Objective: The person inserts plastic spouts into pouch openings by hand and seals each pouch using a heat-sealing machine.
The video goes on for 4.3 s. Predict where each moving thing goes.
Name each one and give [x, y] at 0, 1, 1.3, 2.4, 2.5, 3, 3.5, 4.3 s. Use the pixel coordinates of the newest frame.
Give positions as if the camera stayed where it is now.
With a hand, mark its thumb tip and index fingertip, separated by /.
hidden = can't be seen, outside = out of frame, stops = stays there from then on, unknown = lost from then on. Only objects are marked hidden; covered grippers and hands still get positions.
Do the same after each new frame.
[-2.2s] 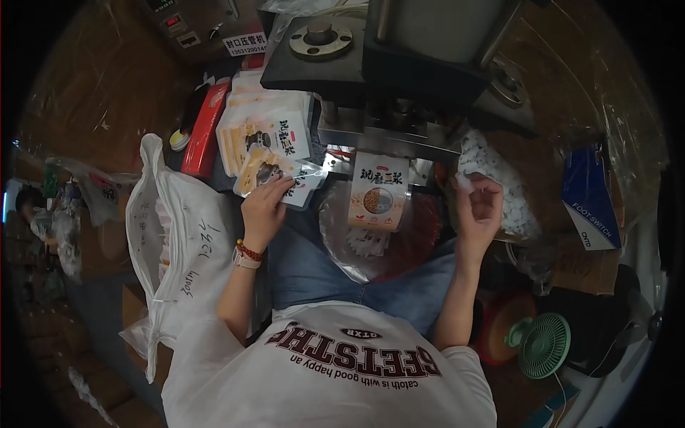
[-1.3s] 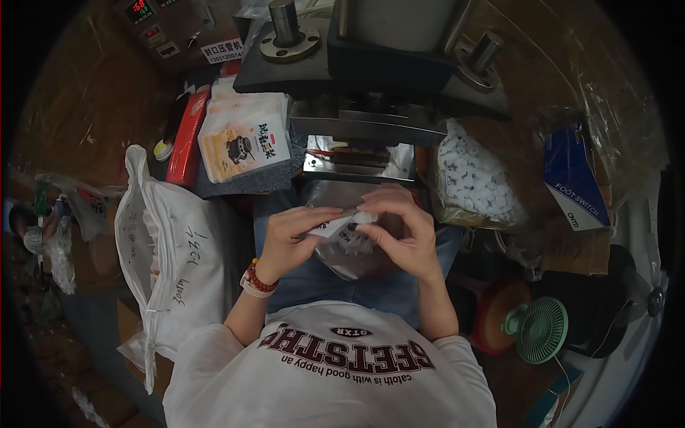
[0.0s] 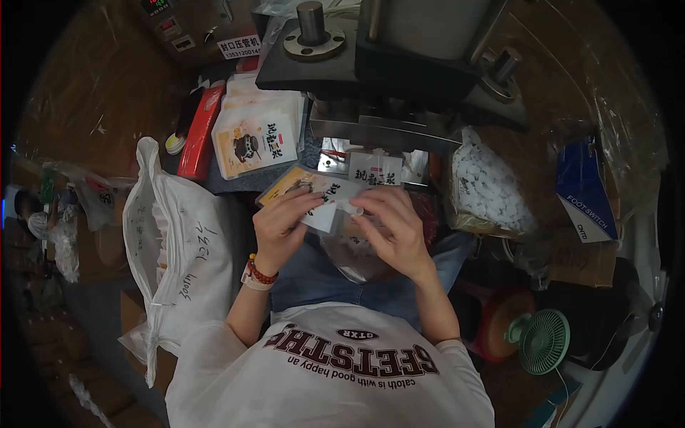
printed pouch: [305, 198] [374, 192] [374, 192] hidden hidden hidden hidden hidden
printed pouch: [255, 147] [255, 147] [270, 179] [372, 225] [373, 214] [374, 194] [374, 194] hidden
printed pouch: hidden hidden [255, 140] [255, 140] [255, 140] [255, 140] [291, 186] [373, 199]
white plastic spout: hidden hidden [465, 172] [384, 181] [379, 163] hidden hidden hidden
white plastic spout: hidden hidden hidden hidden hidden hidden [409, 194] [377, 150]
left hand: [300, 217]/[316, 198] [309, 156]/[285, 128] [272, 200]/[281, 182] [370, 213]/[372, 217] [369, 192]/[372, 203] [318, 154]/[292, 131] [293, 207]/[303, 187] [369, 169]/[374, 177]
right hand: [359, 222]/[358, 203] [460, 182]/[465, 174] [465, 181]/[474, 170] [401, 202]/[409, 179] [445, 187]/[456, 169] [459, 179]/[464, 166] [404, 205]/[412, 185] [461, 179]/[471, 169]

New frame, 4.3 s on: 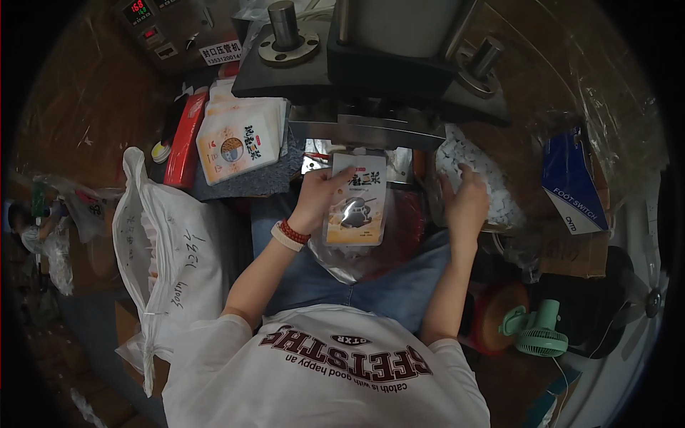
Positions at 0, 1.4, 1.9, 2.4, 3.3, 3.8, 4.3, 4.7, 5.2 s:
printed pouch: [240, 148] [358, 210] [359, 193] hidden hidden hidden hidden hidden hidden
printed pouch: hidden [248, 159] [248, 159] [286, 205] [354, 207] [355, 190] [355, 190] hidden hidden
printed pouch: hidden hidden hidden [238, 147] [238, 147] [238, 147] [280, 193] [339, 219] [358, 201]
white plastic spout: hidden hidden [456, 176] [333, 211] [357, 155] hidden hidden hidden hidden
white plastic spout: hidden hidden hidden hidden hidden [459, 179] [338, 202] [359, 195] hidden
left hand: [352, 170]/[358, 178] [360, 187]/[364, 186] [288, 182]/[272, 149] [288, 223]/[306, 203] [353, 181]/[359, 185] [285, 158]/[252, 129] [279, 213]/[286, 195] [328, 224]/[328, 214] [351, 174]/[357, 177]
right hand: [445, 176]/[456, 165] [449, 176]/[457, 167] [454, 178]/[456, 169] [339, 224]/[350, 180] [444, 181]/[457, 165] [450, 181]/[455, 180] [342, 216]/[338, 195] [370, 205]/[368, 180] [442, 183]/[447, 171]

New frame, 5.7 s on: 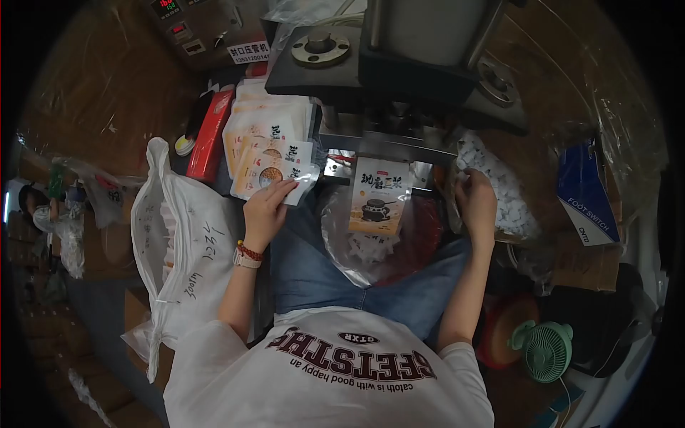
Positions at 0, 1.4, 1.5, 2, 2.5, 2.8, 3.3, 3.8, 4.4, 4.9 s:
printed pouch: [276, 175] [375, 201] [377, 198] [377, 198] hidden hidden hidden hidden hidden hidden
printed pouch: hidden [275, 163] [275, 163] [307, 193] [359, 226] [375, 205] [376, 192] hidden hidden hidden
printed pouch: hidden hidden hidden [265, 147] [265, 147] [265, 147] [264, 151] [306, 203] [364, 218] [375, 210]
white plastic spout: [462, 174] hidden hidden [383, 160] hidden hidden hidden hidden hidden hidden
white plastic spout: hidden hidden hidden [415, 191] [388, 213] [382, 157] hidden hidden hidden hidden
white plastic spout: hidden hidden hidden hidden hidden hidden [477, 195] [353, 213] [390, 222] [382, 158]
left hand: [287, 204]/[294, 179] [372, 182]/[372, 181] [336, 174]/[320, 148] [305, 211]/[319, 192] [365, 231]/[370, 222] [376, 175]/[381, 180] [301, 183]/[283, 150] [306, 224]/[329, 206] [350, 226]/[365, 212] [376, 179]/[381, 184]
right hand: [460, 184]/[467, 173] [465, 197]/[472, 187] [465, 201]/[470, 192] [418, 204]/[416, 184] [381, 236]/[394, 192] [464, 189]/[476, 175] [468, 194]/[475, 191] [367, 226]/[360, 205] [399, 232]/[397, 214] [471, 185]/[479, 172]

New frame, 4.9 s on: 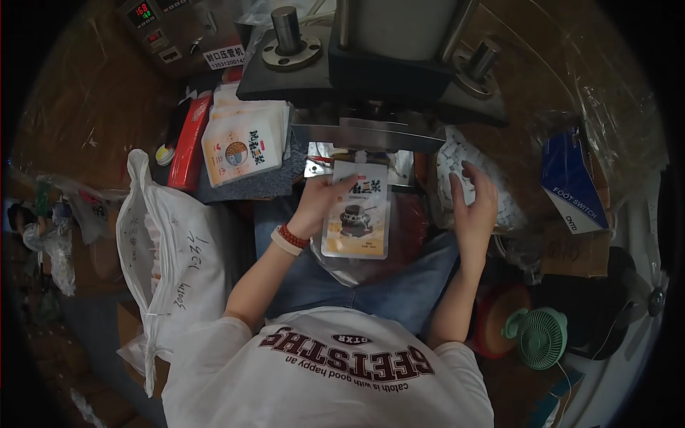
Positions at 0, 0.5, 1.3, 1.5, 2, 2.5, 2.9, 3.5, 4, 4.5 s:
printed pouch: [244, 152] [239, 152] [269, 186] [275, 192] [347, 237] [357, 204] [358, 199] hidden hidden hidden
printed pouch: hidden hidden [242, 152] [242, 152] [242, 152] [242, 152] [246, 177] [252, 194] [255, 184] [294, 211]
white plastic spout: hidden [458, 181] [346, 221] [361, 214] [366, 202] hidden hidden hidden hidden hidden
white plastic spout: hidden hidden hidden hidden hidden hidden [464, 177] [475, 175] [478, 183] [340, 223]
left hand: [356, 178]/[361, 184] [281, 174]/[251, 144] [280, 205]/[291, 187] [284, 210]/[294, 190] [346, 226]/[349, 220] [353, 178]/[356, 179] [284, 207]/[273, 178] [263, 204]/[270, 183] [268, 199]/[270, 177] [294, 230]/[312, 210]
right hand: [453, 179]/[461, 165] [451, 187]/[457, 177] [354, 229]/[349, 212] [362, 228]/[361, 210] [372, 218]/[377, 191] [445, 184]/[448, 173] [458, 177]/[465, 167] [480, 185]/[471, 173] [487, 188]/[480, 174] [357, 238]/[349, 217]

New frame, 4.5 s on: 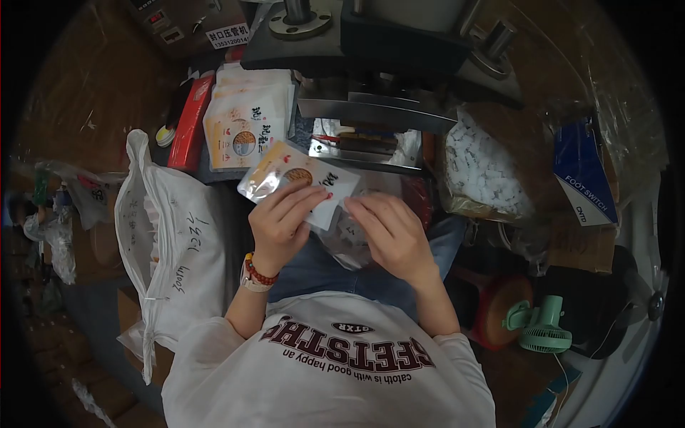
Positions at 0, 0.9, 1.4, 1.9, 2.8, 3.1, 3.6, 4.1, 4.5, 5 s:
printed pouch: [300, 184] [373, 183] [331, 187] hidden hidden hidden hidden hidden hidden hidden
printed pouch: [247, 143] [247, 143] [247, 143] [247, 143] [283, 183] [318, 212] [338, 234] [360, 191] [359, 178] [359, 178]
printed pouch: hidden hidden hidden hidden [241, 132] [241, 132] [241, 132] [241, 132] [241, 132] [276, 175]
white plastic spout: hidden hidden hidden hidden [462, 175] [379, 207] [373, 231] [365, 138] hidden hidden
left hand: [298, 209]/[317, 188] [361, 149]/[368, 154] [298, 117]/[276, 89] [293, 118]/[257, 92] [286, 200]/[291, 183] [321, 228]/[330, 216] [332, 241]/[342, 225] [359, 164]/[365, 170] [344, 151]/[339, 146] [278, 198]/[281, 177]
right hand: [363, 218]/[356, 195] [368, 383]/[351, 374] [386, 407]/[380, 414] [450, 378]/[444, 365] [429, 188]/[430, 175] [392, 210]/[390, 198] [372, 237]/[379, 225] [468, 166]/[477, 155] [456, 169]/[458, 159] [378, 197]/[382, 173]

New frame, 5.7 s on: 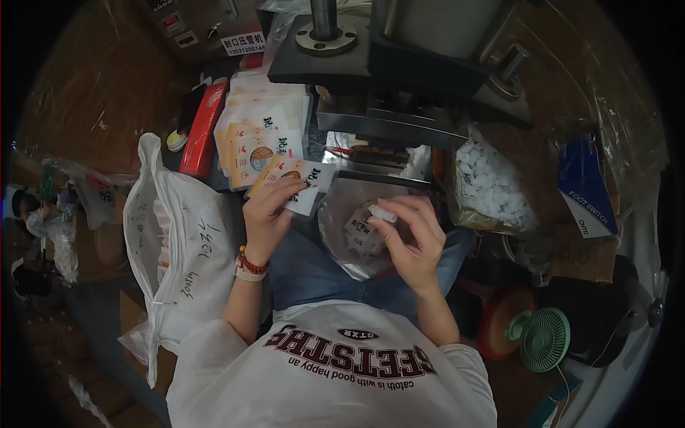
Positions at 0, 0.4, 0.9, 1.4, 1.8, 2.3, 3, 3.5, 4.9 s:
printed pouch: [291, 183] [361, 225] [376, 198] [377, 191] hidden hidden hidden hidden hidden
printed pouch: [265, 153] [265, 153] [265, 153] [273, 177] [305, 185] [374, 221] [378, 187] [378, 187] hidden
printed pouch: hidden hidden hidden [261, 150] [261, 150] [261, 150] [262, 148] [311, 192] [378, 188]
printed pouch: hidden hidden hidden hidden hidden hidden hidden [258, 140] [296, 189]
white plastic spout: [382, 213] [383, 197] hidden hidden hidden hidden hidden hidden hidden
white plastic spout: hidden hidden hidden hidden [463, 189] [392, 189] [387, 167] [384, 152] hidden
white plastic spout: hidden hidden hidden hidden hidden hidden [469, 180] [352, 203] hidden
left hand: [286, 203]/[301, 183] [352, 230]/[357, 217] [375, 172]/[377, 176] [279, 196]/[287, 177] [298, 200]/[307, 180] [370, 219]/[372, 213] [298, 165]/[282, 136] [305, 213]/[324, 194] [295, 206]/[311, 185]
right hand: [375, 222]/[383, 203] [383, 207]/[396, 181] [459, 184]/[465, 176] [460, 179]/[460, 166] [460, 197]/[470, 174] [398, 208]/[410, 175] [468, 186]/[468, 180] [362, 218]/[356, 198] [377, 205]/[376, 185]

